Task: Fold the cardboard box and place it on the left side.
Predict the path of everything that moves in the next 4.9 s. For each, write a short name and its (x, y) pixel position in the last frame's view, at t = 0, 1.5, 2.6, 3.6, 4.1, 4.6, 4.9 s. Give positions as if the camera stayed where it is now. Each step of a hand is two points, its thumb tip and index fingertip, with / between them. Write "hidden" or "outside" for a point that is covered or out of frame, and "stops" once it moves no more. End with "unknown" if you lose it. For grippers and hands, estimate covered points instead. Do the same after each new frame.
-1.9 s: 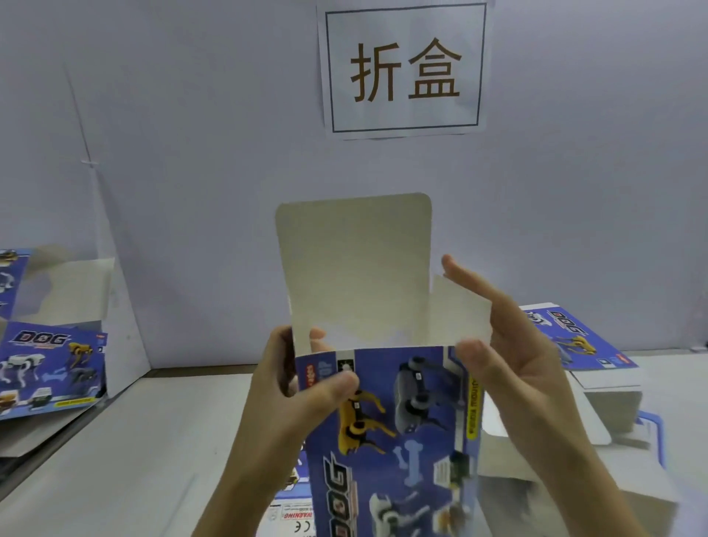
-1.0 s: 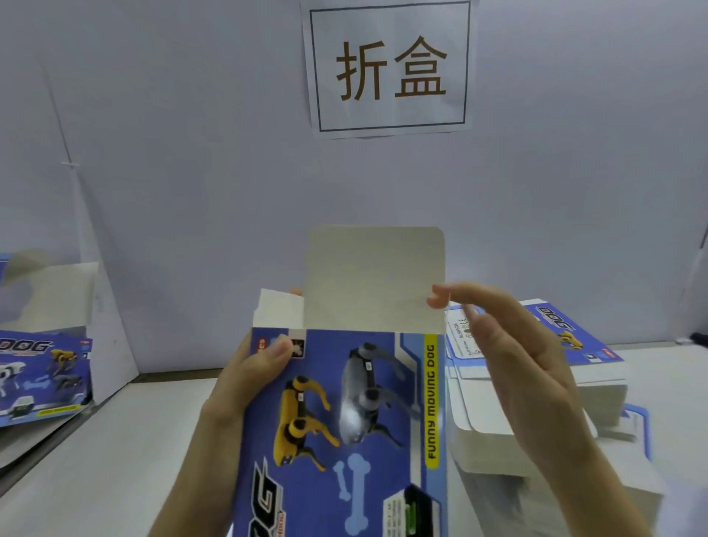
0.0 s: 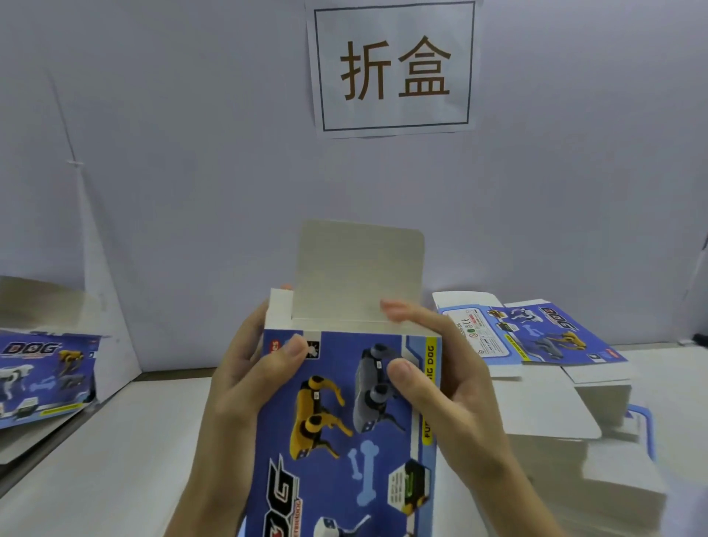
blue robot dog cardboard box: (348, 410) (358, 334) (321, 345) (369, 364) (353, 353) (332, 365) (336, 378)
left hand: (317, 341)/(321, 322) (330, 361)/(318, 293) (278, 378)/(292, 321) (393, 397)/(305, 278) (381, 430)/(318, 293) (382, 430)/(336, 300) (377, 452)/(346, 317)
right hand: (388, 362)/(382, 319) (413, 350)/(392, 368) (387, 338)/(360, 351) (426, 347)/(427, 350) (442, 324)/(438, 322) (415, 339)/(391, 322) (438, 334)/(418, 327)

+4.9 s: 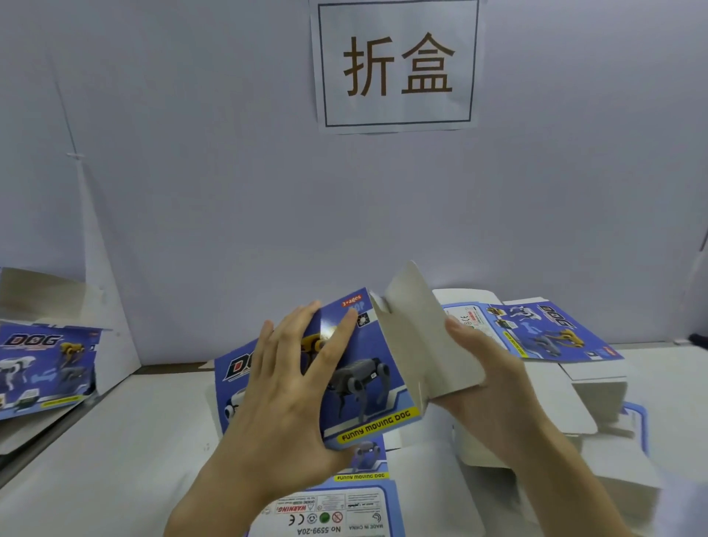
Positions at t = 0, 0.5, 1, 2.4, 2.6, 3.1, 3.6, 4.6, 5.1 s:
blue robot dog cardboard box: (337, 371) (340, 380) (349, 373) (333, 370) (342, 355) (371, 411) (332, 384) (383, 359) (402, 353)
left hand: (377, 445)/(347, 312) (386, 454)/(374, 321) (391, 444)/(369, 311) (389, 435)/(356, 310) (406, 404)/(327, 290) (370, 388)/(341, 311) (293, 335)/(297, 314) (310, 359)/(314, 331) (312, 358)/(332, 355)
right hand: (439, 329)/(419, 321) (429, 361)/(402, 295) (445, 345)/(440, 327) (378, 355)/(378, 291) (386, 353)/(397, 303) (450, 324)/(432, 313) (385, 403)/(368, 325) (444, 332)/(431, 325) (472, 325)/(445, 314)

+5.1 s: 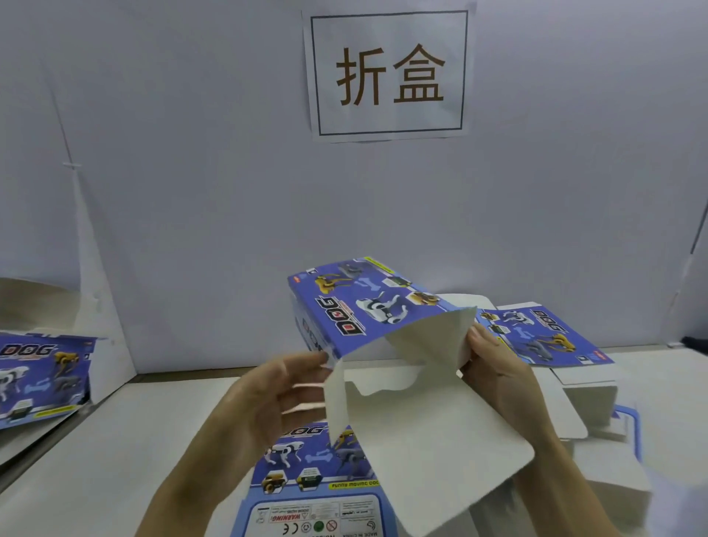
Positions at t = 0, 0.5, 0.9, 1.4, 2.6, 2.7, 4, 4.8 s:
blue robot dog cardboard box: (393, 360) (368, 445) (352, 429) (330, 360) (343, 365) (346, 366) hidden hidden
blue robot dog cardboard box: (315, 485) (315, 485) (315, 485) (315, 485) (315, 485) (315, 485) (327, 458) (273, 337)
left hand: (303, 367)/(323, 363) (294, 445)/(318, 413) (277, 401)/(295, 397) (263, 365)/(279, 365) (265, 372)/(290, 368) (270, 373)/(291, 369) (337, 478)/(331, 426) (227, 332)/(239, 352)
right hand: (463, 332)/(437, 321) (458, 362)/(444, 381) (460, 322)/(430, 329) (446, 337)/(445, 307) (477, 331)/(455, 319) (481, 323)/(459, 318) (397, 375)/(379, 389) (392, 354)/(409, 302)

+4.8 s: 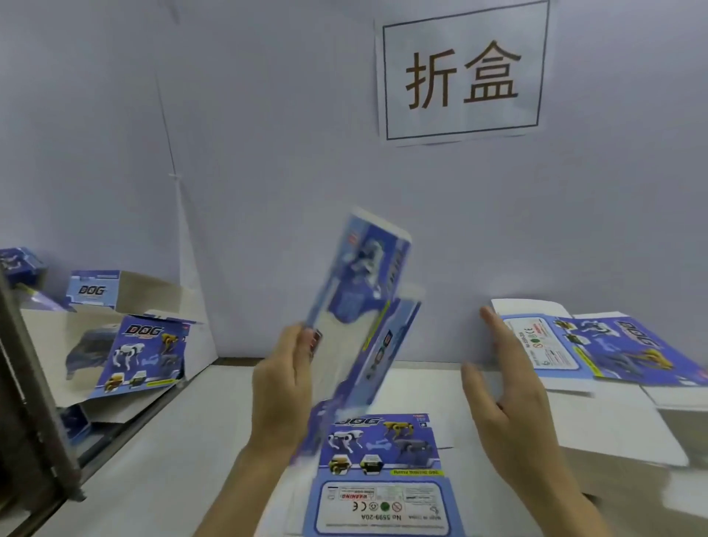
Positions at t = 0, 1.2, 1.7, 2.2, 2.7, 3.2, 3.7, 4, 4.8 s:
blue robot dog cardboard box: (352, 332) (404, 369) (405, 361) (391, 345) (383, 372) (360, 378) (353, 358) (392, 370) (432, 383)
left hand: (310, 325)/(318, 345) (322, 331)/(339, 335) (329, 328)/(335, 317) (379, 339)/(386, 321) (360, 360)/(365, 347) (370, 429)/(360, 336) (363, 364)/(361, 329) (357, 371)/(347, 336) (367, 360)/(360, 348)
right hand: (462, 356)/(482, 306) (479, 355)/(463, 338) (460, 358)/(463, 321) (411, 399)/(394, 329) (383, 313)/(403, 304) (367, 363)/(358, 367) (381, 365)/(398, 323) (435, 366)/(421, 384) (473, 363)/(455, 370)

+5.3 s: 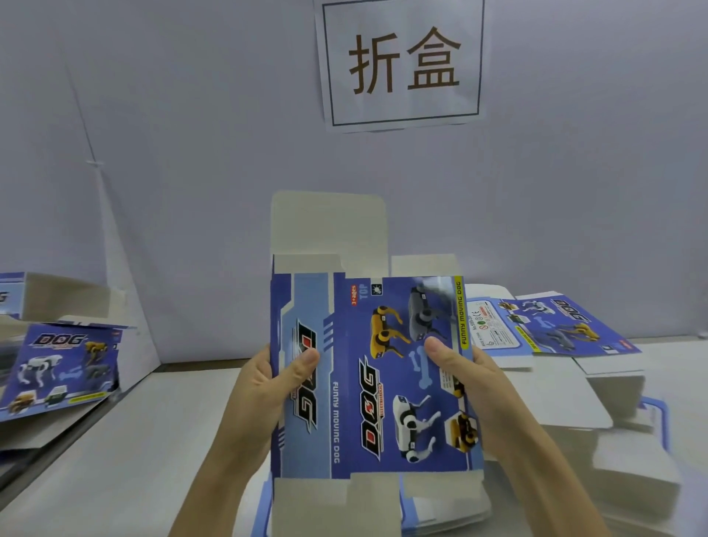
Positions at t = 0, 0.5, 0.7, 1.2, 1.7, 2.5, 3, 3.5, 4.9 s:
blue robot dog cardboard box: (372, 374) (361, 357) (371, 363) (381, 358) (382, 369) (383, 373) (371, 376) (368, 397) (374, 400)
left hand: (309, 357)/(311, 351) (337, 359)/(307, 316) (352, 390)/(320, 312) (325, 330)/(347, 314) (331, 344)/(350, 322) (405, 425)/(321, 265) (341, 360)/(293, 266) (328, 357)/(315, 291) (331, 362)/(328, 346)
right hand: (423, 350)/(409, 356) (397, 356)/(397, 344) (395, 377)/(389, 335) (439, 317)/(401, 307) (428, 325)/(406, 312) (453, 301)/(451, 292) (399, 354)/(431, 255) (399, 362)/(400, 308) (413, 351)/(411, 326)

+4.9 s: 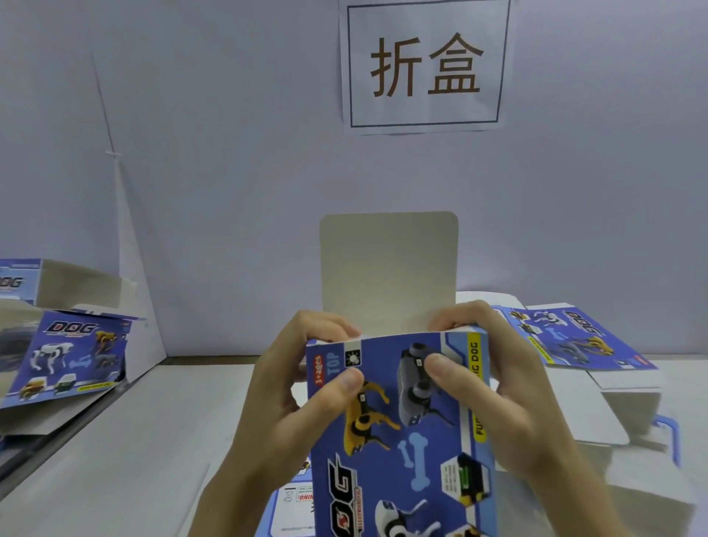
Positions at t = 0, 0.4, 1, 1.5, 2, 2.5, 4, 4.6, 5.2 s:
blue robot dog cardboard box: (396, 404) (387, 322) (374, 357) (391, 361) (395, 365) (386, 372) (393, 355) (381, 416) (346, 368)
left hand: (353, 363)/(350, 347) (458, 430)/(341, 260) (421, 412)/(358, 323) (435, 438)/(410, 363) (441, 442)/(415, 365) (435, 444)/(424, 357) (430, 395)/(365, 297) (330, 342)/(309, 272) (441, 420)/(333, 261)
right hand: (437, 357)/(434, 331) (433, 333)/(423, 293) (401, 356)/(394, 312) (505, 298)/(545, 245) (468, 333)/(438, 336) (425, 361)/(413, 296) (399, 374)/(392, 314) (442, 322)/(412, 299) (433, 338)/(420, 312)

